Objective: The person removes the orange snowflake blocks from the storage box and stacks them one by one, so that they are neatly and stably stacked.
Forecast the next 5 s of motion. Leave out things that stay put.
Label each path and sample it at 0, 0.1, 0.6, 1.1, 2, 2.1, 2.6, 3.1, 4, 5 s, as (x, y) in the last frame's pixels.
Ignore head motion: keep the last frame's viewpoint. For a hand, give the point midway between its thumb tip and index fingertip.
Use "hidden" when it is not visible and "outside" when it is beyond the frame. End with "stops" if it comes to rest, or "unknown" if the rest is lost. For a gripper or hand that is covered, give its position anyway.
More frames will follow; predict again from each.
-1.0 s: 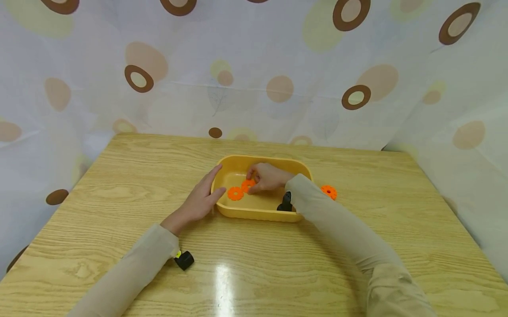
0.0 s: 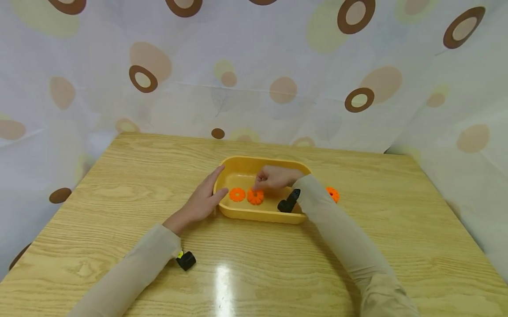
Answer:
orange snowflake block: (256, 196) (254, 193) (254, 175) (275, 170) (312, 175) (316, 177) (329, 182) (332, 191) stops
right hand: (265, 188) (265, 186) (267, 173) (286, 169) (323, 173) (326, 174) (339, 179) (344, 187) (343, 188) (335, 177)

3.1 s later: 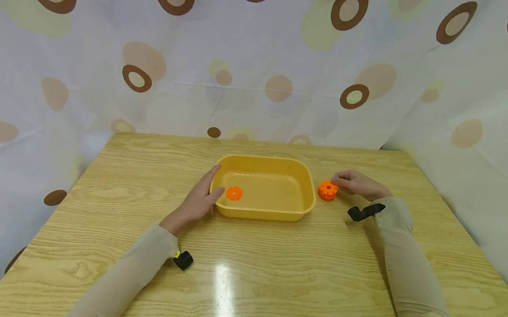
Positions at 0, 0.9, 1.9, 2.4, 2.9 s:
right hand: (340, 184) (339, 185) (331, 174) (318, 167) (302, 162)

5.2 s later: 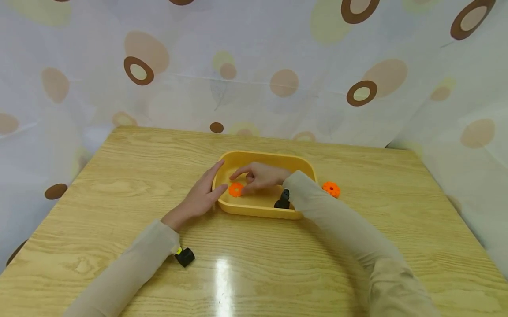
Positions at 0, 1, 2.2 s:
orange snowflake block: (236, 189) (241, 189) (245, 182)
right hand: (243, 186) (248, 189) (255, 179)

